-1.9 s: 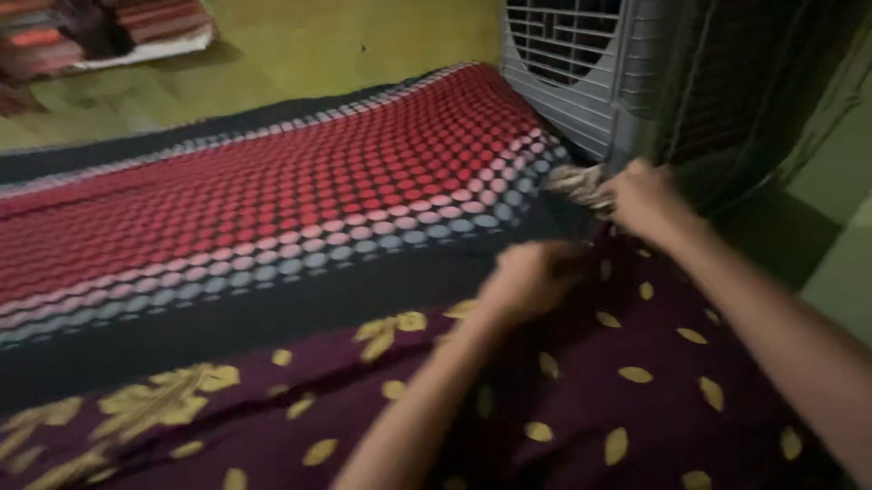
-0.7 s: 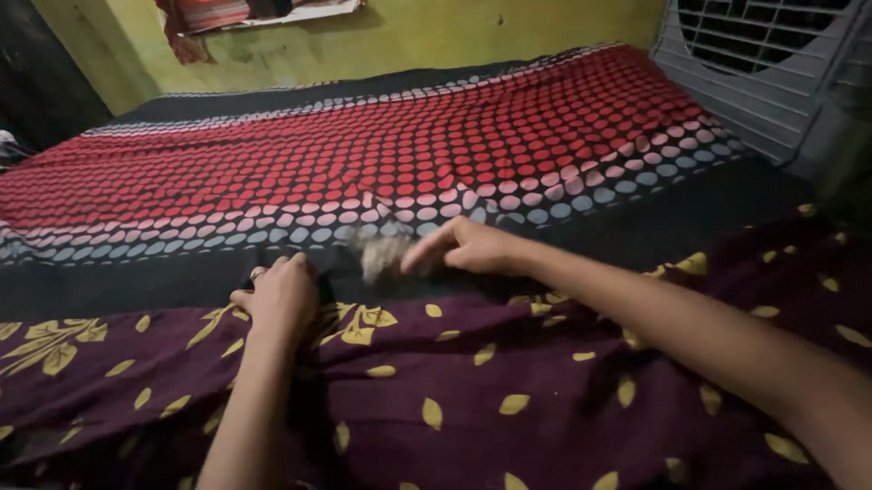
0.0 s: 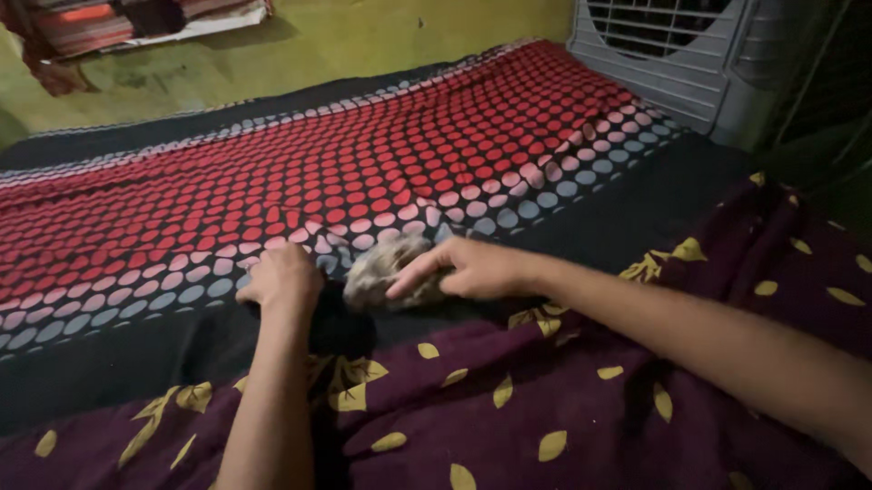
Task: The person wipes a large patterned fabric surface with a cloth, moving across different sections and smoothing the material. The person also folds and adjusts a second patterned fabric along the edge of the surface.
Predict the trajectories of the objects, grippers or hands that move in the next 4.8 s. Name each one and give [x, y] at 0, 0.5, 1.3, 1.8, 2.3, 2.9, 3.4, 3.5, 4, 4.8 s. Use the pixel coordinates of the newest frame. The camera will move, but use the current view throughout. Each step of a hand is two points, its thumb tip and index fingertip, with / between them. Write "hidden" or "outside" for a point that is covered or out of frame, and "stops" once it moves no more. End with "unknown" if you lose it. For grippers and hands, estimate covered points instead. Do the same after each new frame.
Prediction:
beige patterned rag: [390, 272] [436, 164] [300, 205] [263, 197] [173, 266] [187, 258] [103, 242] [36, 268] [347, 172] [103, 212]
red and black polka-dot sheet: [293, 184] [295, 176] [162, 202] [23, 247] [105, 221] [7, 242] outside outside [23, 223] outside
left hand: [304, 272]/[291, 259] [268, 283]/[266, 276] [143, 341]/[145, 300] [92, 335]/[101, 327] [88, 389]/[105, 382] outside/[25, 382] outside outside [37, 327]/[40, 298] [28, 335]/[40, 309]
right hand: [457, 285]/[401, 285] [418, 195]/[410, 158] [310, 244]/[281, 223] [303, 201]/[271, 165] [222, 304]/[169, 308] [230, 291]/[195, 282] [90, 297]/[72, 267] [63, 325]/[37, 311] [311, 205]/[332, 196] [117, 250]/[71, 248]

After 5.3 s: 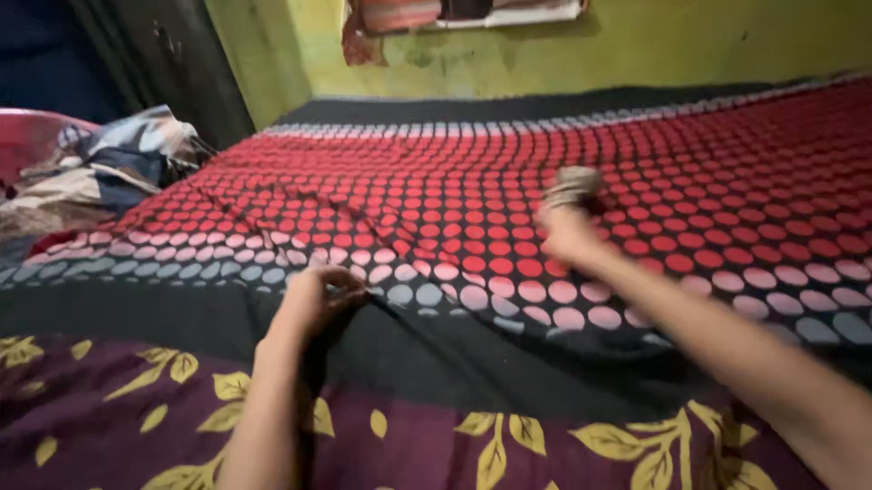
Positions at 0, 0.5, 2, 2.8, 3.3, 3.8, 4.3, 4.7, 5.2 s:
beige patterned rag: [572, 189] [410, 186] [203, 219] [116, 250] [206, 215] [235, 212] [118, 287] outside [244, 280]
red and black polka-dot sheet: [497, 191] [469, 197] [364, 183] [412, 179] [371, 176] [356, 180] [364, 186] [402, 187] [409, 190]
purple sheet with yellow leaves: [531, 452] [531, 452] [531, 452] [531, 452] [531, 452] [14, 454] outside stops
left hand: [355, 306]/[357, 293] [254, 309]/[259, 290] [63, 268]/[25, 265] [136, 269]/[153, 259] [94, 275]/[69, 248] [6, 370]/[36, 366] [97, 333]/[115, 318] [143, 312]/[148, 306] [216, 329]/[233, 276]
right hand: [551, 244]/[541, 227] [456, 218]/[447, 198] [283, 247]/[270, 225] [239, 280]/[207, 273] [290, 240]/[269, 220] [311, 214]/[289, 184] [268, 259]/[233, 235] [206, 338]/[156, 351] [367, 324]/[323, 323]

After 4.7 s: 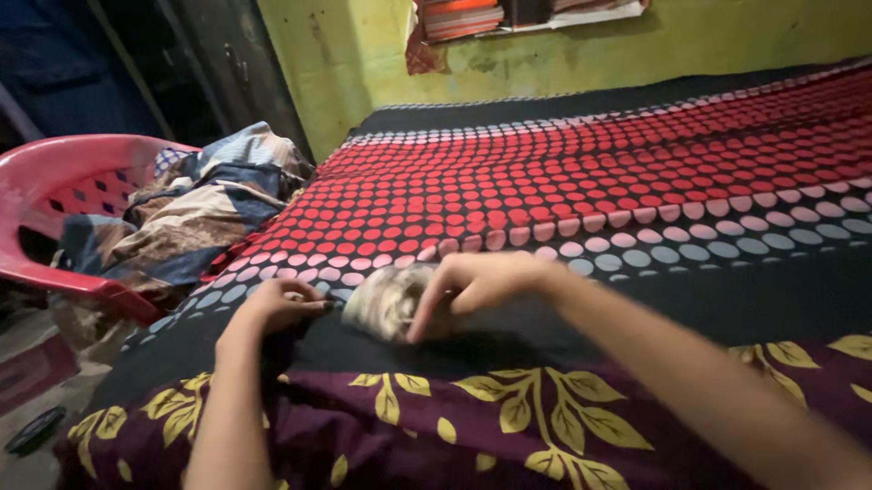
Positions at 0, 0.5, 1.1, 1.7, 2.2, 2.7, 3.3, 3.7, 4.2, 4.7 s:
beige patterned rag: [394, 304] [516, 253] [660, 205] stops
red and black polka-dot sheet: [565, 170] [677, 146] stops
purple sheet with yellow leaves: [599, 429] [599, 429] outside outside outside outside outside outside outside outside
left hand: [324, 310]/[319, 305] [449, 309]/[444, 261] [488, 403]/[491, 397] [505, 439]/[510, 412] [517, 390]/[509, 376] [667, 257]/[623, 188] [772, 291]/[746, 237] outside/[846, 375] outside [445, 442]/[453, 400]
right hand: [472, 313]/[425, 329] [586, 293]/[541, 296] [566, 423]/[572, 413] [698, 443]/[689, 408] [727, 413]/[728, 395] [816, 304]/[827, 256] [823, 358]/[832, 276] outside outside [639, 488]/[630, 437]

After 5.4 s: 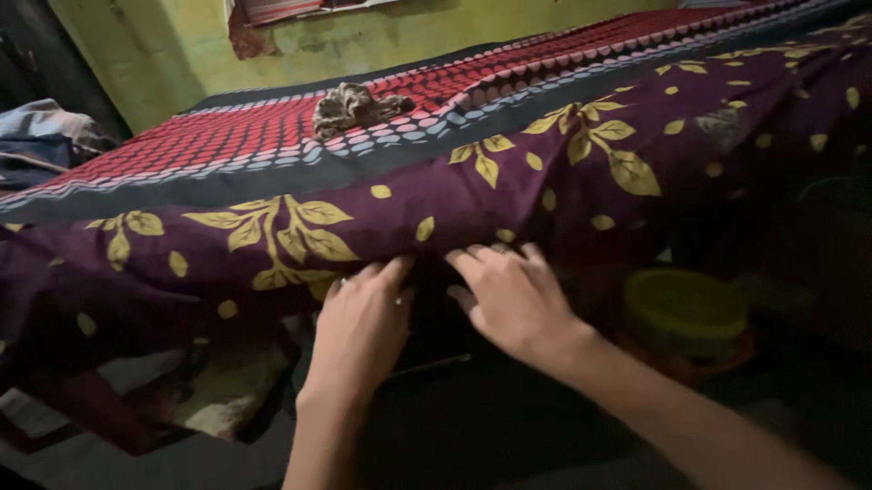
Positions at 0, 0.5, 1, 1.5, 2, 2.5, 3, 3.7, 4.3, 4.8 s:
purple sheet with yellow leaves: [511, 184] [513, 179] [520, 199] [581, 175] [572, 193] [497, 193] [468, 199] [487, 207] [423, 189] [370, 196]
left hand: [410, 286]/[409, 252] [422, 243]/[409, 230] [493, 274]/[485, 276] [593, 218]/[603, 114] [572, 195]/[595, 141] [480, 215]/[468, 152] [25, 252]/outside outside [85, 263]/[32, 208] [118, 259]/[82, 201]
right hand: [455, 292]/[450, 256] [426, 229]/[439, 216] [581, 256]/[572, 235] [666, 135]/[646, 112] [793, 135]/[757, 100] [551, 205]/[538, 123] [276, 230]/[275, 194] [188, 260]/[199, 217] [138, 275]/[162, 178] [116, 282]/[61, 215]

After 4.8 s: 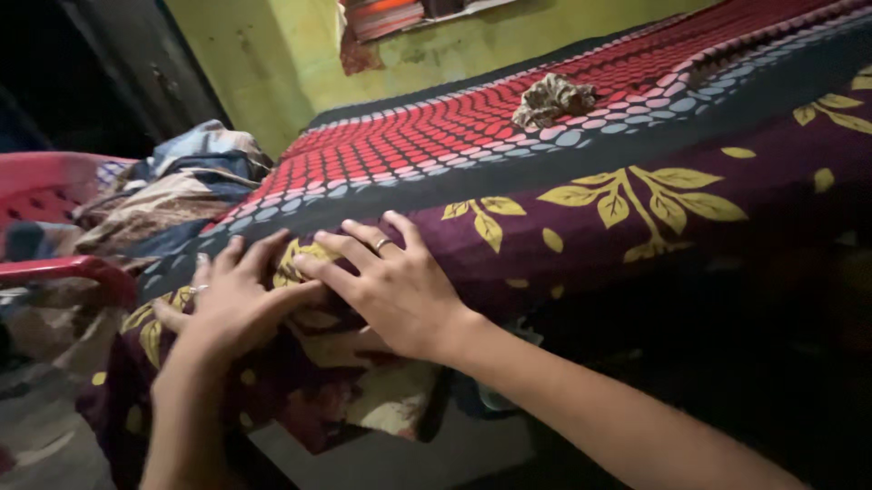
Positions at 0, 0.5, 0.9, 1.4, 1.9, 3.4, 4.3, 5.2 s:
purple sheet with yellow leaves: [599, 218] [607, 201] [597, 193] [610, 194] [608, 189] [682, 162] [705, 220] outside
left hand: [319, 296]/[273, 238] [181, 375]/[155, 312] [220, 375]/[119, 329] [317, 370]/[293, 343] [333, 298]/[316, 297] [502, 161]/[447, 102] [628, 165]/[571, 145] outside
right hand: [338, 322]/[301, 257] [312, 322]/[326, 303] [346, 357]/[345, 331] [415, 329]/[401, 300] [387, 313]/[390, 321] [507, 160]/[498, 92] [655, 152]/[631, 131] outside

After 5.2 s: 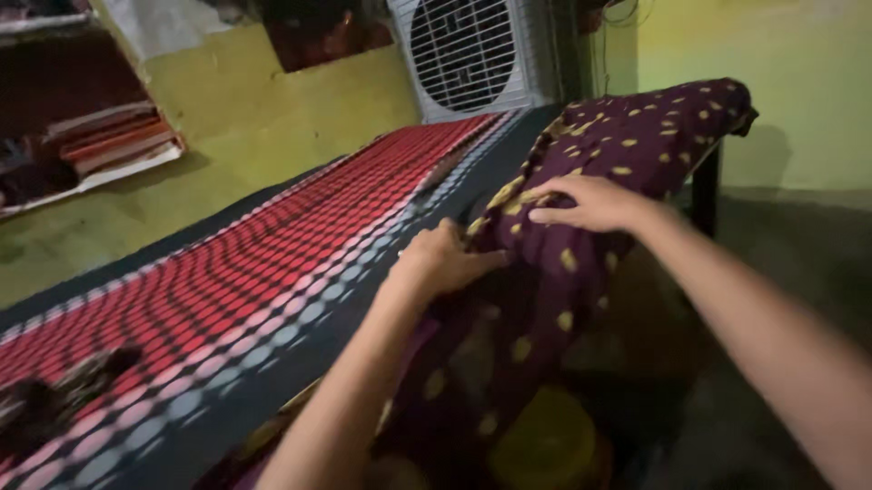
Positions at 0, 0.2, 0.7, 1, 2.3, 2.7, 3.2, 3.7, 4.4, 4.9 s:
purple sheet with yellow leaves: [511, 286] [522, 279] [549, 255] [502, 265] [554, 217] [580, 201] [540, 213] [586, 186] [678, 114] [684, 114]
left hand: [500, 260]/[459, 236] [510, 229]/[483, 219] [516, 236]/[497, 237] [636, 187]/[578, 167] [626, 128]/[580, 131] [631, 128]/[584, 132] [630, 121]/[581, 131] [652, 108]/[596, 118] [775, 110]/[756, 98] [797, 113]/[787, 110]
right hand: [538, 219]/[530, 200] [539, 194]/[541, 190] [610, 174]/[607, 159] [648, 163]/[649, 161] [639, 114]/[634, 110] [640, 119]/[641, 123] [663, 113]/[664, 118] [685, 104]/[673, 111] [751, 101]/[738, 109] [746, 95]/[727, 103]

